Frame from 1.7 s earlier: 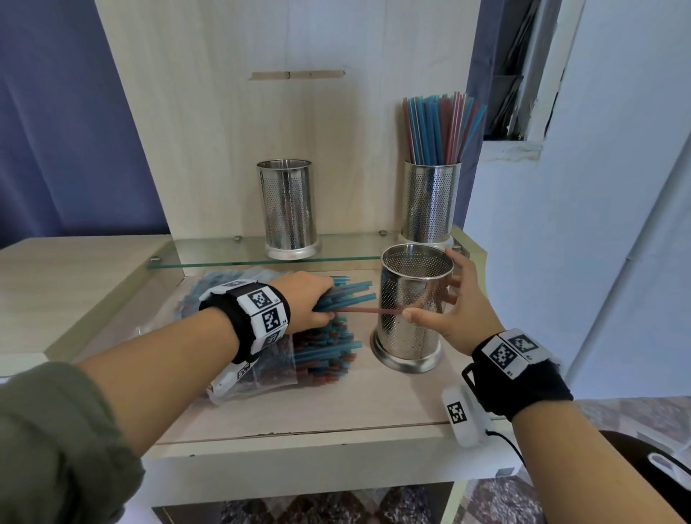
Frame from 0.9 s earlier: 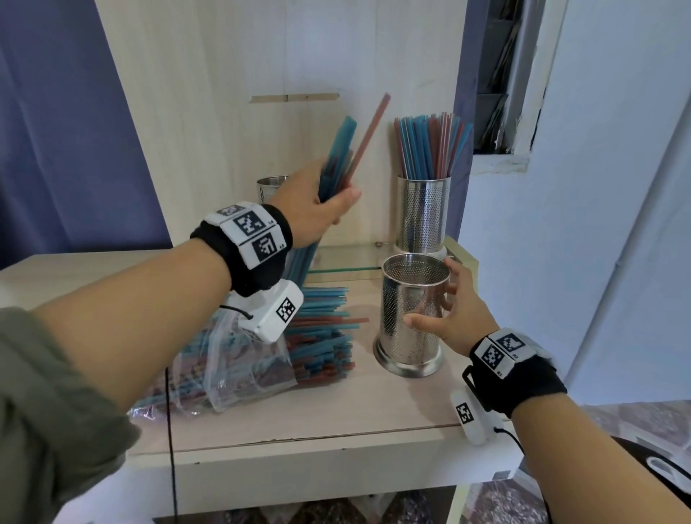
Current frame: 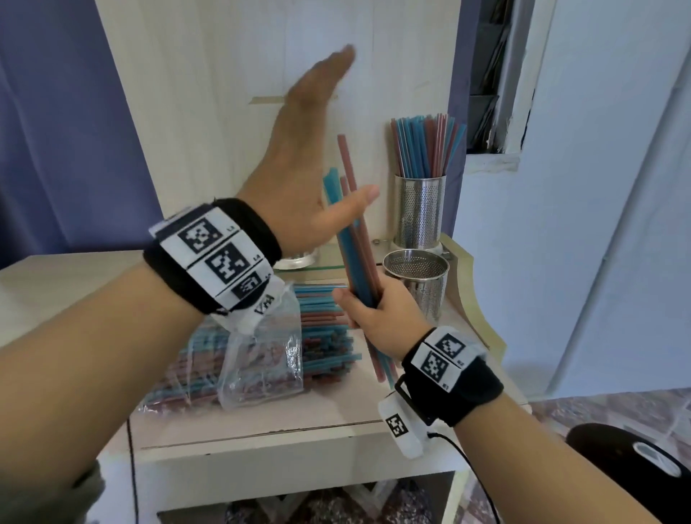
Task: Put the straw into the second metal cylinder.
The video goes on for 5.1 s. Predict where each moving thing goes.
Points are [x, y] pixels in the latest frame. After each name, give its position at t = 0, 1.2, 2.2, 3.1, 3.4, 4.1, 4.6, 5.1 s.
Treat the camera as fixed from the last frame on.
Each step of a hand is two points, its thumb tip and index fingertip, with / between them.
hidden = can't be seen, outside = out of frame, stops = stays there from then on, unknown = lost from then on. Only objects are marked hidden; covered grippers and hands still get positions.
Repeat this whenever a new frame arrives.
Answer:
bunch of blue and red straws: [361, 270] [407, 301] [406, 301] [373, 298] [376, 297] [389, 307] [514, 96] [442, 226]
left hand: [375, 181]/[340, 65] [315, 330]/[309, 314] [338, 152]/[333, 154] [372, 223]/[369, 222] [384, 188]/[382, 139] [397, 243]/[406, 211] [412, 290]/[392, 238] [423, 292]/[409, 245]
right hand: [333, 289]/[350, 301] [380, 289]/[390, 304] [378, 289]/[389, 311] [342, 315]/[354, 315] [344, 311]/[350, 300] [355, 318]/[364, 310] [456, 120]/[465, 116] [408, 227]/[412, 229]

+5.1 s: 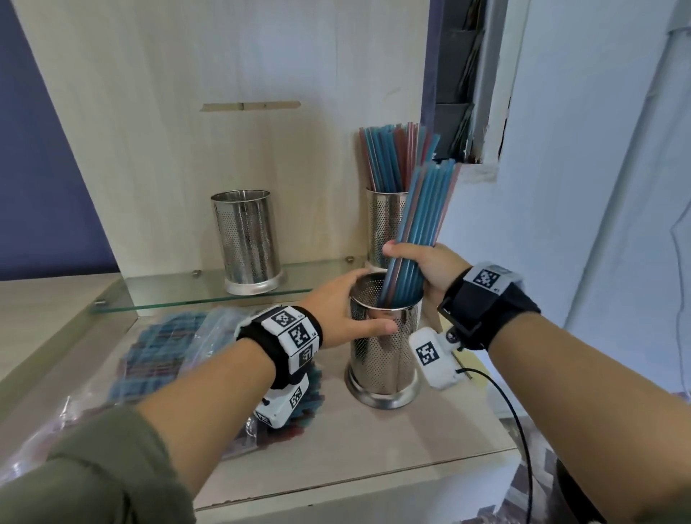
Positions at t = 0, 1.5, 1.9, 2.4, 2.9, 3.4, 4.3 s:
bunch of blue and red straws: [416, 246] [387, 287] stops
bunch of blue and red straws: hidden hidden hidden hidden [264, 338] [283, 297] [284, 238]
left hand: [394, 324]/[379, 269] [321, 350]/[306, 282] [286, 380]/[280, 335] [262, 375]/[265, 323] [278, 357]/[273, 332] [314, 300]/[298, 290] [322, 169]/[318, 206]
right hand: [378, 249]/[383, 250] [381, 333]/[400, 273] [368, 337]/[398, 276] [368, 336]/[402, 275] [368, 338]/[404, 276] [367, 338]/[402, 276] [305, 325]/[324, 270]

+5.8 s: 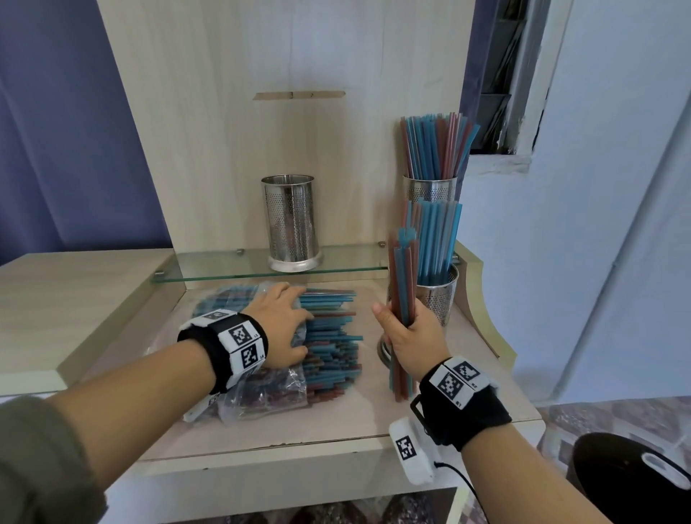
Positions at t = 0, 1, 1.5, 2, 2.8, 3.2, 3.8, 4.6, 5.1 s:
bunch of blue and red straws: [403, 313] [408, 316] [408, 316] [389, 304] [380, 304] [386, 321] [536, 159] [431, 232] [424, 256]
left hand: [308, 348]/[313, 310] [345, 308]/[333, 297] [365, 175]/[352, 179] [383, 182]/[370, 221] [383, 175]/[364, 112] [403, 249]/[410, 218] [419, 295]/[392, 246] [438, 307]/[415, 255] [442, 308]/[412, 261]
right hand: [374, 301]/[391, 319] [381, 304]/[393, 318] [378, 305]/[390, 317] [354, 305]/[358, 285] [350, 314]/[351, 309] [352, 323]/[358, 321] [477, 161]/[484, 155] [398, 242]/[407, 243] [405, 232]/[448, 180]

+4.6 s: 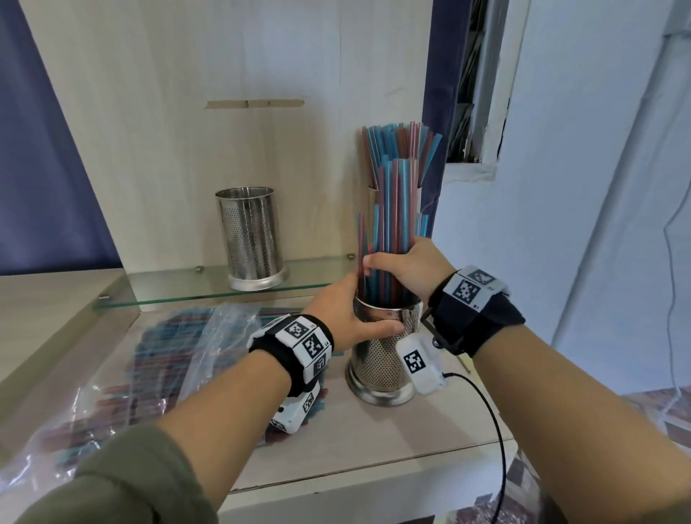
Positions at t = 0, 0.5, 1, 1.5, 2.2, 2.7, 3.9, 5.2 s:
bunch of blue and red straws: [393, 246] [384, 274] [382, 285] [382, 285] [382, 285] [382, 285] [382, 285] hidden
bunch of red and blue straws: hidden hidden hidden hidden hidden hidden [289, 265] [348, 325]
left hand: [402, 327]/[379, 271] [406, 328]/[376, 277] [332, 338]/[311, 284] [277, 391]/[271, 332] [277, 394]/[264, 342] [288, 379]/[287, 341] [332, 253]/[318, 245] [276, 243]/[288, 199]
right hand: [358, 259]/[370, 258] [364, 249]/[407, 192] [392, 191]/[398, 161] [356, 291]/[425, 214] [384, 290]/[403, 263] [361, 335]/[400, 272] [361, 333]/[401, 273] [315, 322]/[325, 334]

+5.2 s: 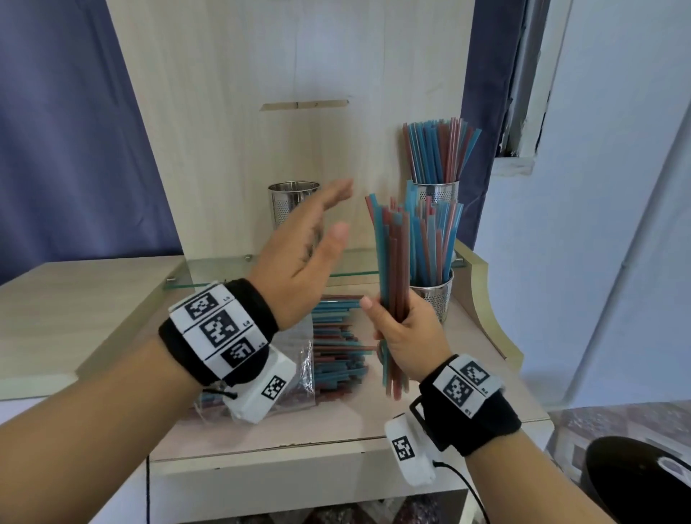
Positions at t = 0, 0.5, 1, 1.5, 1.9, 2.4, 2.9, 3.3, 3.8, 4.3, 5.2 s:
bunch of red and blue straws: [395, 303] [413, 316] [410, 317] [411, 318] [413, 318] [412, 317] [398, 316] [367, 306] [381, 293] [440, 264] [477, 184]
left hand: [345, 223]/[351, 187] [326, 356]/[319, 324] [327, 360]/[319, 335] [351, 332]/[341, 321] [367, 300]/[349, 293] [346, 169]/[325, 193] [354, 200]/[350, 237] [352, 224]/[362, 239] [364, 164]/[361, 95] [358, 228]/[339, 184] [431, 315]/[402, 260]
right hand: [365, 299]/[374, 310] [385, 307]/[396, 325] [380, 314]/[390, 322] [382, 315]/[394, 324] [383, 312]/[395, 327] [382, 311]/[395, 327] [363, 321]/[368, 304] [328, 320]/[352, 310] [352, 312]/[353, 304] [401, 278]/[405, 275] [434, 197]/[451, 185]

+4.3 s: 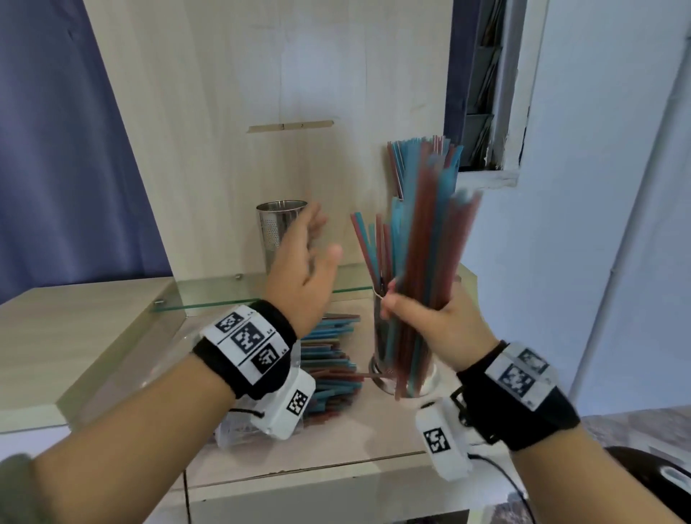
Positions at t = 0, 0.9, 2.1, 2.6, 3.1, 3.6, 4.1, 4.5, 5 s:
bunch of red and blue straws: [423, 281] [460, 199] [413, 277] [414, 279] [409, 282] stops
small bunch of red and blue straws: hidden hidden hidden hidden hidden hidden hidden [314, 353] [328, 331]
left hand: [340, 247]/[322, 204] [419, 331]/[390, 276] [419, 334]/[389, 277] [418, 336]/[388, 281] [403, 344]/[381, 274] [315, 368]/[307, 327] [329, 378]/[329, 341] [330, 358]/[320, 347] [351, 337]/[338, 326]
right hand: [385, 296]/[389, 293] [416, 214]/[433, 202] [406, 244]/[457, 208] [395, 263]/[410, 251] [400, 323]/[414, 280] [389, 320]/[414, 278] [387, 317]/[418, 275] [391, 318]/[423, 276] [397, 315]/[428, 273]

